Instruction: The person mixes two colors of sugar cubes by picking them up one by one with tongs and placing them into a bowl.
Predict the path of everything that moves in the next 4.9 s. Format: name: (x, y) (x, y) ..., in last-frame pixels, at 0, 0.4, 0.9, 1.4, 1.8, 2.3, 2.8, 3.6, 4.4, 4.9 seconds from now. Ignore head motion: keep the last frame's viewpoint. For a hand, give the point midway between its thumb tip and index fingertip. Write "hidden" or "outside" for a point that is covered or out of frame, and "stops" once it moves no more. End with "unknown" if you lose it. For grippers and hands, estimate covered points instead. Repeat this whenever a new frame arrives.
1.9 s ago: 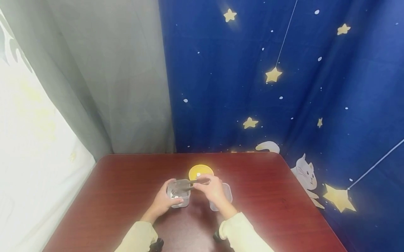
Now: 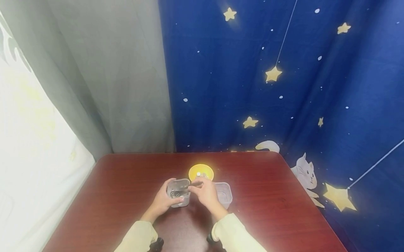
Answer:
metal tongs: (187, 189) (187, 189) (192, 184) (195, 177) (200, 168) (211, 156) (221, 150) (201, 169) (188, 185) (186, 188)
white sugar cube: hidden hidden hidden (177, 172) (181, 160) (192, 146) (201, 138) hidden hidden hidden
right hand: (186, 187) (185, 188) (192, 185) (197, 177) (202, 169) (214, 159) (225, 153) (206, 169) (190, 182) (184, 188)

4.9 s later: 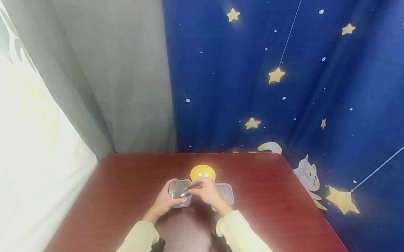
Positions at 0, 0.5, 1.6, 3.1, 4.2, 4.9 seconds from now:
metal tongs: (188, 189) (189, 188) (195, 178) (217, 154) (199, 175) (191, 186)
right hand: (186, 188) (187, 189) (197, 179) (221, 157) (203, 174) (192, 184)

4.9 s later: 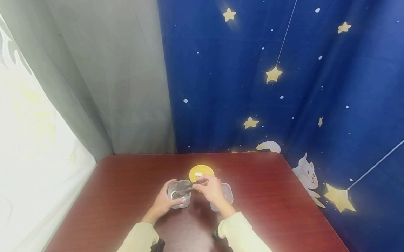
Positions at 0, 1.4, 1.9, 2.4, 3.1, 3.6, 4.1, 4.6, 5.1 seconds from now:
metal tongs: (189, 187) (187, 190) (189, 185) (193, 180) (200, 172) (203, 165) (209, 155) (215, 152) (211, 156)
right hand: (191, 184) (186, 189) (188, 185) (192, 180) (201, 172) (206, 166) (211, 157) (217, 154) (214, 158)

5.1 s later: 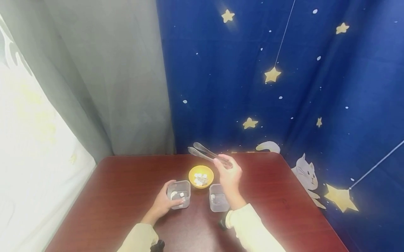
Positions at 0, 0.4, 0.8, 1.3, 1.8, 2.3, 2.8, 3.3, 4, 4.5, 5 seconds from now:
metal tongs: (210, 156) (200, 167) (194, 175) (192, 183) (188, 188) (187, 189) (189, 186) (195, 182) (200, 172) (204, 163) (211, 156)
white sugar cube: (182, 195) (182, 195) (182, 195) (182, 195) hidden hidden hidden hidden (182, 171) (187, 159) (192, 151)
right hand: (213, 158) (205, 166) (200, 174) (194, 181) (188, 185) (186, 186) (190, 185) (196, 181) (203, 172) (208, 165) (215, 158)

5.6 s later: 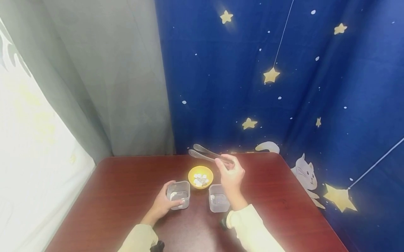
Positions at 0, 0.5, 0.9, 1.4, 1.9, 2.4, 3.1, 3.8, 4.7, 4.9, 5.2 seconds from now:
metal tongs: (211, 156) (203, 166) (197, 175) (191, 183) (189, 185) (188, 187) (188, 188) (193, 181) (200, 167) (202, 163) (207, 158)
right hand: (215, 158) (208, 166) (201, 173) (192, 180) (190, 182) (188, 185) (188, 186) (193, 180) (204, 168) (207, 164) (212, 159)

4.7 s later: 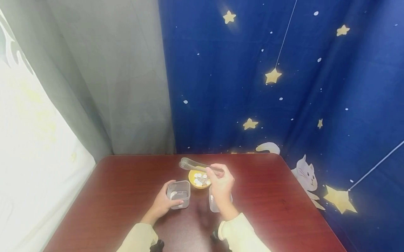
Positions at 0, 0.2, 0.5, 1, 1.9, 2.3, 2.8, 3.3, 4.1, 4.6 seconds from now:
metal tongs: (201, 167) (203, 163) (208, 158) (213, 157) (199, 172) (193, 182) (190, 187) (189, 188) (190, 188) (192, 184)
right hand: (205, 168) (208, 164) (213, 159) (219, 159) (204, 170) (195, 178) (190, 183) (188, 184) (188, 185) (193, 181)

